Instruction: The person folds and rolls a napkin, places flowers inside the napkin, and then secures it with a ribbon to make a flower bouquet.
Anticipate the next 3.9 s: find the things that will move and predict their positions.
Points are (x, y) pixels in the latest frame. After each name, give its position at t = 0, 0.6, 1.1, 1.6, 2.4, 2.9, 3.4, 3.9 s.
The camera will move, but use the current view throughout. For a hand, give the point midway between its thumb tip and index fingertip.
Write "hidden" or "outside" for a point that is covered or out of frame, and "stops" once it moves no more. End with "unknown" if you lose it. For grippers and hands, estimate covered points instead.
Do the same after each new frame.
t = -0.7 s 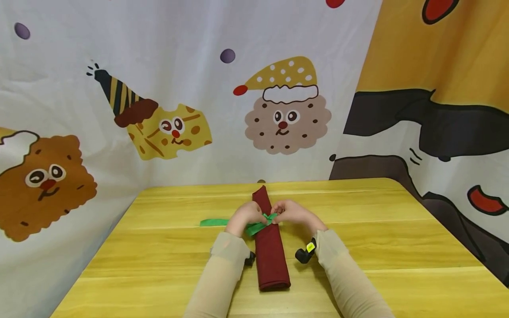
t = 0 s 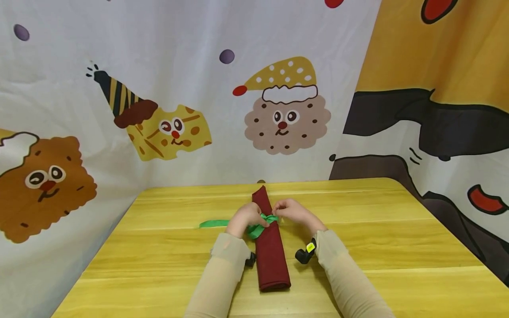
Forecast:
right hand: (275, 214) (275, 215) (274, 216) (277, 210) (279, 210) (284, 213) (289, 216) (298, 219)

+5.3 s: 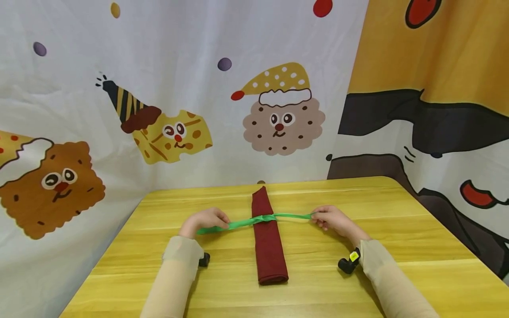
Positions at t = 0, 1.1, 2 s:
left hand: (230, 226) (206, 222) (199, 228)
right hand: (313, 219) (319, 210) (323, 210)

